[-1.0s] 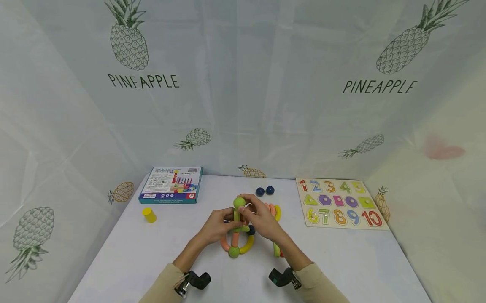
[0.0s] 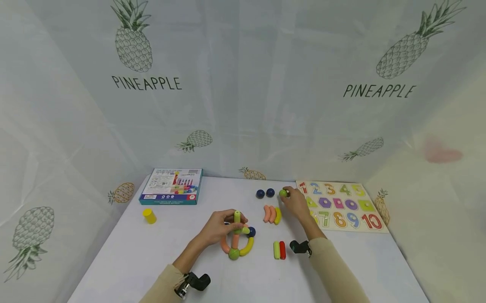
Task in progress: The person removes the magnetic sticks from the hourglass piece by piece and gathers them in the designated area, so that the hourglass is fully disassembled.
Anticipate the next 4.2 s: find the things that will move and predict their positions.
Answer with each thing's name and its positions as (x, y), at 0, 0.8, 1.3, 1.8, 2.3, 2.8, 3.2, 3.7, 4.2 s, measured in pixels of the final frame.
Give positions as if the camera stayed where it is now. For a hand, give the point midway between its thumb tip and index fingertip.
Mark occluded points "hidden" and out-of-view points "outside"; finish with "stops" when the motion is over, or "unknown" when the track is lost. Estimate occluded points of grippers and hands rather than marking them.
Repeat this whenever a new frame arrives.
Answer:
light green magnetic stick: (237, 217) (237, 217) (237, 217) (237, 218) (234, 218) (236, 216) (239, 216) (272, 221) (293, 247)
right hand: (285, 194) (282, 194) (284, 193) (256, 207) (234, 222) (234, 220) (237, 220) (271, 222) (292, 247)

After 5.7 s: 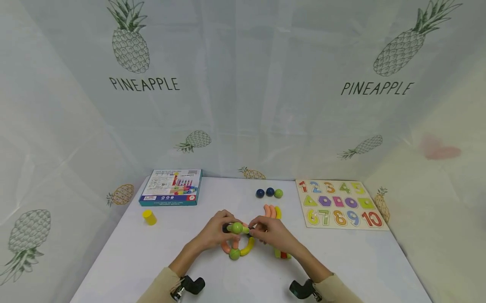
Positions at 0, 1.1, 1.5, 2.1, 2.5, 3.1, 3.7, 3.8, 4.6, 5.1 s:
green magnetic ball: (237, 228) (236, 227) (237, 228) (237, 228) (238, 228) (240, 225) (242, 221) (243, 216) (249, 195) (249, 195)
right hand: (251, 233) (234, 233) (234, 233) (234, 233) (235, 233) (237, 230) (241, 223) (242, 218) (250, 196) (250, 196)

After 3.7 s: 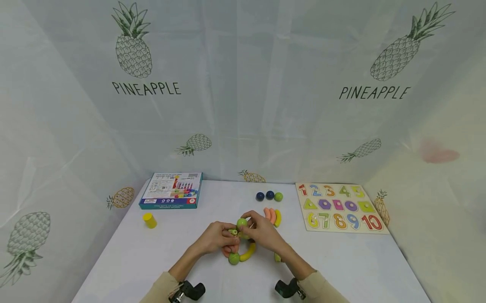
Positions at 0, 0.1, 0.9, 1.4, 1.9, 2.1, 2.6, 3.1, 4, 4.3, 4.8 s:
green magnetic ball: (242, 223) (243, 218) (249, 198) stops
right hand: (241, 226) (242, 221) (250, 198) (250, 199) (253, 196) (253, 198) (250, 234) (245, 242) (247, 240) stops

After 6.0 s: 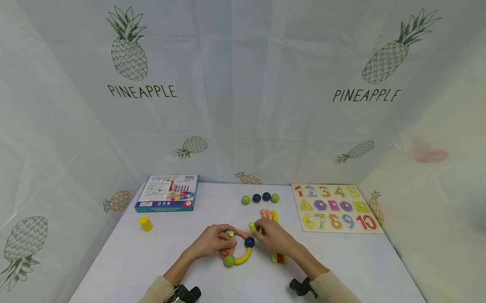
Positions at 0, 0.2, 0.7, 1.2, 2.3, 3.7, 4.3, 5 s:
light green magnetic stick: (253, 228) (268, 228) (293, 254) stops
straight pink magnetic stick: (231, 250) (231, 250) (231, 251) (231, 251) (235, 246) (258, 237) (300, 254) (296, 255)
right hand: (254, 236) (268, 234) (294, 256) (290, 256) (235, 249) (257, 238) (300, 253) (297, 252)

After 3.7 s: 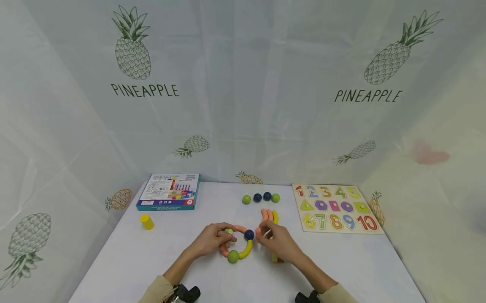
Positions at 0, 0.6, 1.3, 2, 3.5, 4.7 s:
straight pink magnetic stick: (260, 236) (301, 254) stops
light green magnetic stick: (229, 231) (229, 231) (229, 231) (226, 226) (227, 230) (306, 253)
left hand: (234, 237) (235, 237) (235, 236) (232, 230) (224, 236) (225, 235)
right hand: (259, 237) (301, 253) (298, 251) (234, 238) (225, 233) (305, 254)

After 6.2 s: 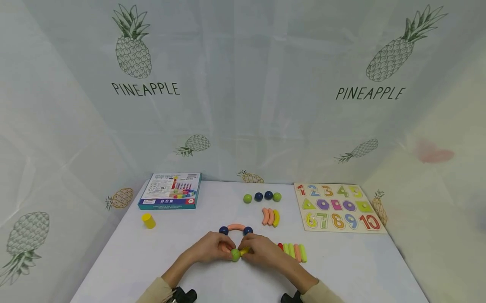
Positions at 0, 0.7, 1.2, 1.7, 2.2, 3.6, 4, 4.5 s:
green magnetic ball: (235, 255) (235, 256) (235, 256) (234, 256) (235, 257) (241, 213) (237, 203) (236, 200)
right hand: (242, 258) (240, 260) (244, 261) (237, 258) (233, 262) (240, 217) (237, 205) (237, 202)

